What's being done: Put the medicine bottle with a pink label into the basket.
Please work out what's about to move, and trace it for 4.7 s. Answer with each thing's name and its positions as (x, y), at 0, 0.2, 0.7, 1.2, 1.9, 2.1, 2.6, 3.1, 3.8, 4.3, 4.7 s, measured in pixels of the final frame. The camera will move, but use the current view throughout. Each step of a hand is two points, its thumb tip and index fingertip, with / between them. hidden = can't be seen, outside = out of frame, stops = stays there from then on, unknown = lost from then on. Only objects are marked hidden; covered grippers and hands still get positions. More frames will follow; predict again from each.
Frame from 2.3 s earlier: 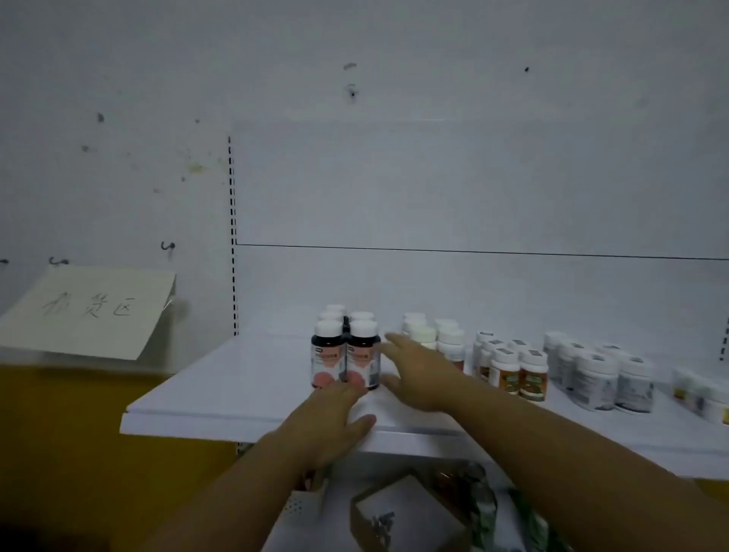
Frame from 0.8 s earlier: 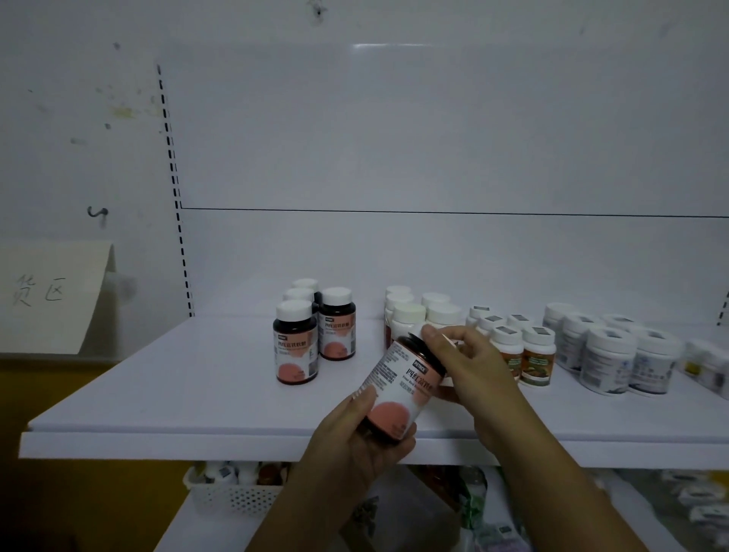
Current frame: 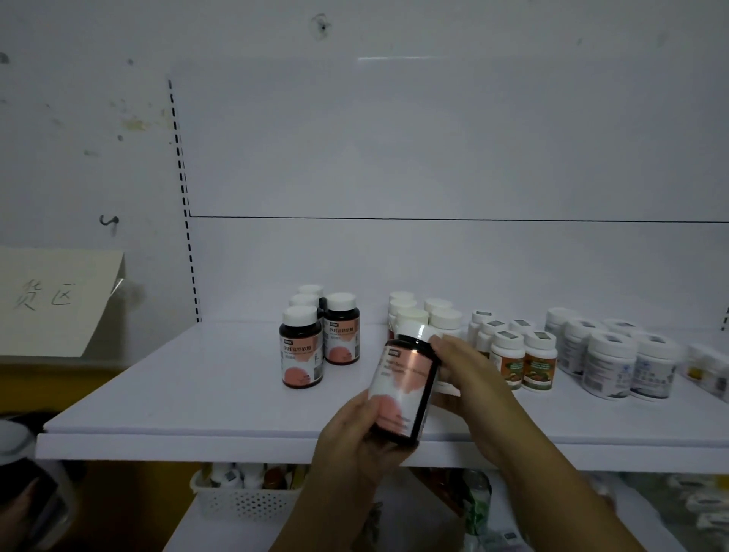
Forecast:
dark bottle with pink label: (404, 384) (411, 379) (401, 367) (353, 351) (336, 339) (336, 331) stops
dark bottle with pink label: (301, 347) (301, 347) (301, 347) (304, 347) (290, 338) (301, 332) (340, 365) (352, 363) (350, 354) (336, 353) (292, 341)
left hand: (384, 402)/(396, 396) (401, 399)/(398, 383) (387, 393)/(384, 376) (313, 332)/(304, 310) (294, 306)/(281, 294) (300, 280)/(286, 285) (351, 294)/(314, 308) (365, 297)/(356, 305) (351, 298)/(353, 306) (332, 305)/(331, 299) (302, 354)/(289, 316)
right hand: (427, 339)/(411, 336) (419, 349)/(411, 337) (416, 348)/(403, 341) (347, 363)/(357, 331) (345, 345)/(355, 327) (349, 339)/(326, 355) (369, 363)/(336, 376) (385, 378)/(363, 361) (352, 381)/(353, 359) (335, 389)/(346, 339) (329, 315)/(333, 294)

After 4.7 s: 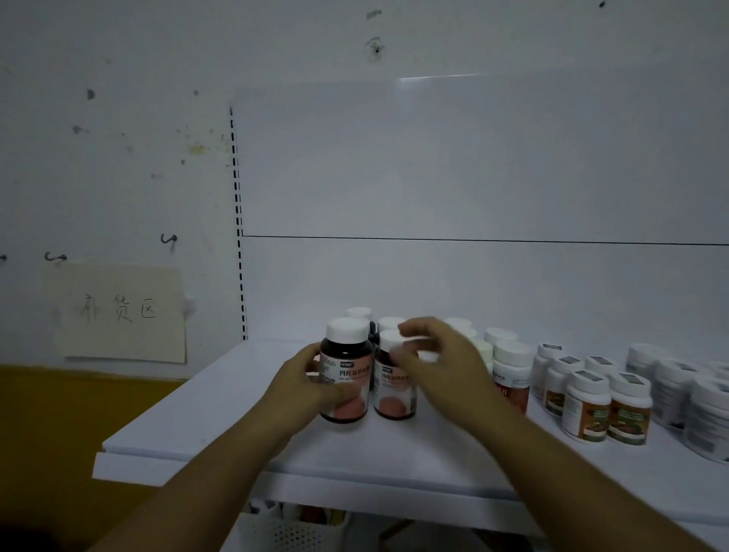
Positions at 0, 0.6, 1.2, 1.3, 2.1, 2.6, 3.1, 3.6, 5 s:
dark bottle with pink label: (391, 323) (385, 334) (437, 294) (442, 290) (446, 379) (459, 387) (467, 390) (449, 379) (398, 329)
dark bottle with pink label: (354, 326) (354, 326) (354, 326) (354, 326) (354, 326) (354, 326) (354, 326) (354, 326) (345, 276)
left hand: (357, 387)/(343, 344) (363, 386)/(341, 354) (370, 360)/(375, 344) (388, 350)/(393, 338) (417, 398)/(425, 390) (435, 415)/(446, 393) (440, 411)/(460, 395) (458, 425)/(423, 382) (351, 235)/(340, 233)
right hand: (390, 348)/(394, 324) (375, 327)/(394, 327) (427, 246)/(450, 244) (430, 232)/(455, 241) (445, 306)/(444, 334) (454, 317)/(455, 342) (462, 331)/(454, 335) (451, 317)/(444, 326) (393, 268)/(398, 258)

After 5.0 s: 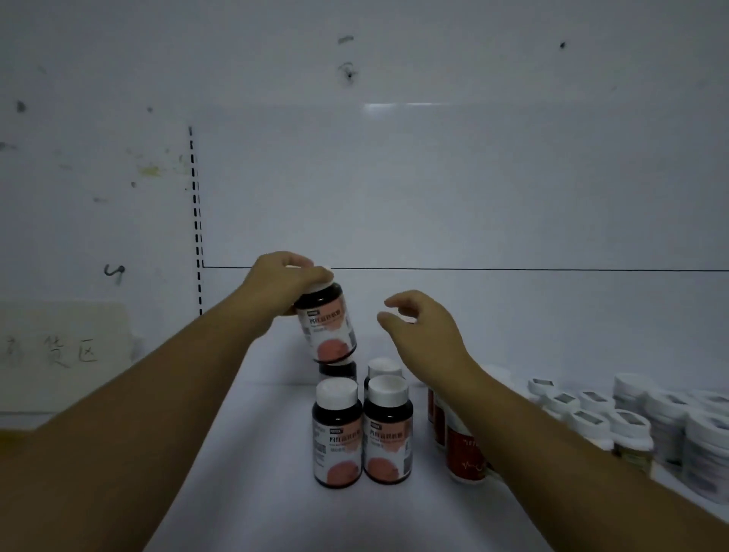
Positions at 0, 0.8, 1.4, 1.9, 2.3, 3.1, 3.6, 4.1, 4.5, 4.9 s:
dark bottle with pink label: (325, 318) (478, 470) (487, 457) (492, 455) (503, 469) (330, 316) (336, 364) (343, 372) stops
dark bottle with pink label: (337, 371) (337, 371) (337, 371) (337, 371) (337, 371) (337, 371) (337, 354) (337, 342) (371, 282) (623, 379)
left hand: (331, 272)/(318, 268) (493, 373)/(464, 385) (496, 377)/(469, 369) (494, 368)/(477, 363) (501, 386)/(483, 376) (324, 282)/(320, 269) (342, 355)/(338, 342) (320, 337)/(327, 334) (367, 292)/(353, 281) (629, 406)/(593, 377)
right hand: (380, 308)/(384, 296) (541, 491)/(478, 470) (548, 493)/(490, 465) (546, 508)/(491, 464) (521, 522)/(522, 459) (387, 324)/(382, 321) (335, 335)/(331, 333) (326, 322)/(334, 310) (368, 214)/(373, 239) (614, 319)/(592, 304)

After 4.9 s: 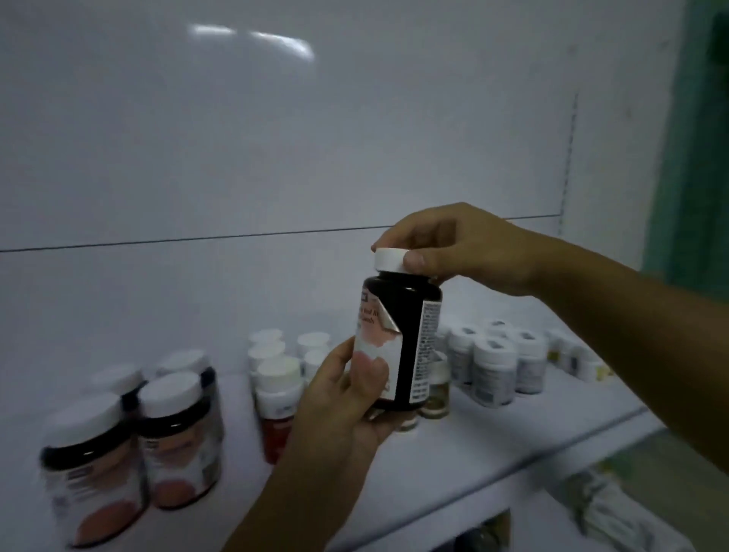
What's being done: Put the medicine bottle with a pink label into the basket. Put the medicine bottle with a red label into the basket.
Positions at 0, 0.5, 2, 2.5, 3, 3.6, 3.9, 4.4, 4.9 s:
dark bottle with pink label: (398, 331) outside outside hidden hidden hidden hidden hidden hidden
white bottle with red label: (334, 406) (334, 406) (334, 406) (334, 406) (353, 390) (359, 502) (365, 531) (367, 540) (363, 528)
left hand: (394, 361)/(390, 330) outside outside (371, 523)/(371, 448) (324, 491)/(319, 436) outside/(372, 546) outside outside outside
right hand: (389, 267)/(375, 254) outside outside (393, 446)/(378, 406) (356, 353)/(360, 339) (399, 421)/(380, 402) (397, 463)/(377, 407) (406, 494)/(375, 427) (395, 497)/(367, 434)

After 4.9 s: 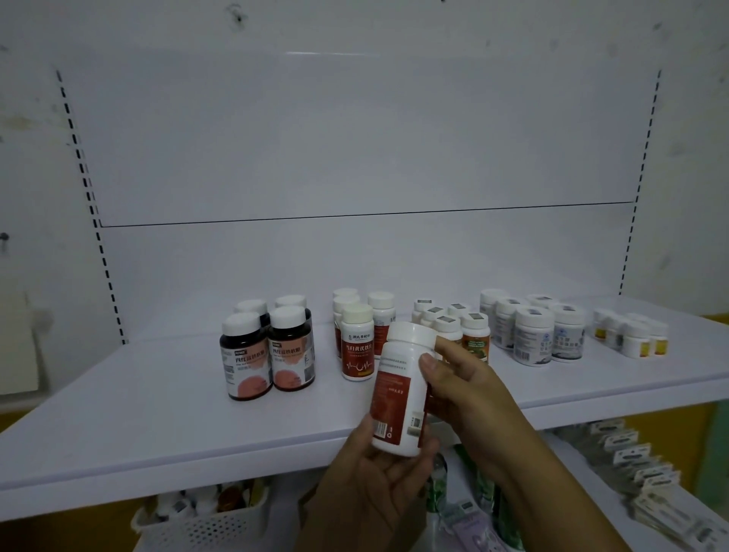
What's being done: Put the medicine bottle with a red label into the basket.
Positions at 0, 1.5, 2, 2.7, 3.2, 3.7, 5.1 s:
white bottle with red label: (402, 389) (386, 339) (394, 332) (391, 340) stops
white bottle with red label: (357, 343) (368, 339) (359, 311) (364, 344) (361, 361) (371, 351) (365, 329)
white bottle with red label: (382, 319) (382, 319) (382, 319) (382, 319) (382, 319) (382, 319) (379, 297)
left hand: (371, 404)/(413, 422) (371, 307)/(359, 299) (355, 268)/(333, 268) (360, 277)/(344, 294) (366, 296)/(361, 299) (360, 289)/(362, 291) (368, 357)/(347, 329)
right hand: (420, 359)/(408, 333) (384, 354)/(385, 332) (385, 344)/(389, 329) (380, 360)/(348, 375) (380, 374)/(355, 379) (383, 380)/(348, 380) (379, 289)/(382, 277)

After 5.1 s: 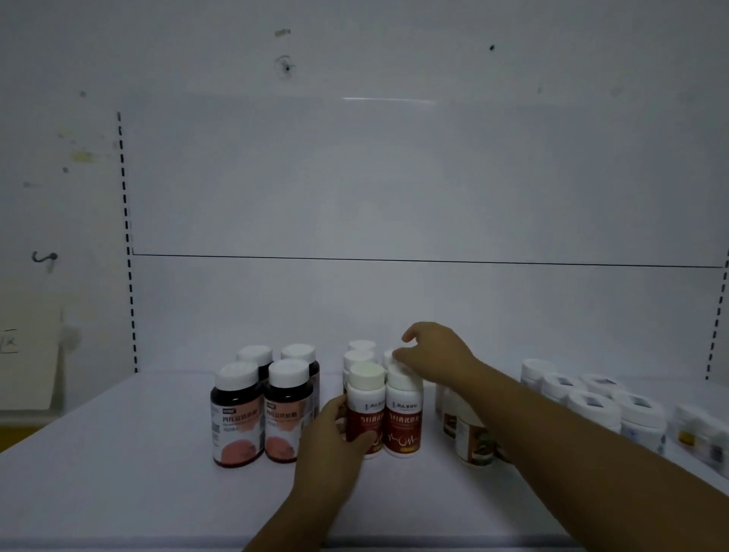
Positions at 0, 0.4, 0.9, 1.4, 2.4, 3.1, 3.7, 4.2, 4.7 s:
white bottle with red label: (366, 409) (356, 403) (322, 406) (322, 406) (322, 406) (322, 406) (359, 403) (356, 400) (344, 399)
white bottle with red label: (395, 360) (398, 349) (391, 368) (337, 448) (337, 454) (379, 430) (405, 340) (389, 362) (389, 357)
left hand: (375, 433)/(355, 392) (377, 425)/(351, 375) (365, 386)/(376, 376) (304, 448)/(378, 472) (311, 474)/(357, 451) (387, 469)/(361, 427) (385, 428)/(348, 376) (379, 429)/(358, 382) (381, 413)/(350, 372)
right hand: (396, 349)/(403, 334) (394, 324)/(405, 322) (381, 295)/(396, 312) (326, 347)/(387, 384) (328, 360)/(339, 367) (376, 355)/(382, 367) (400, 316)/(404, 298) (374, 348)/(380, 339) (337, 330)/(360, 321)

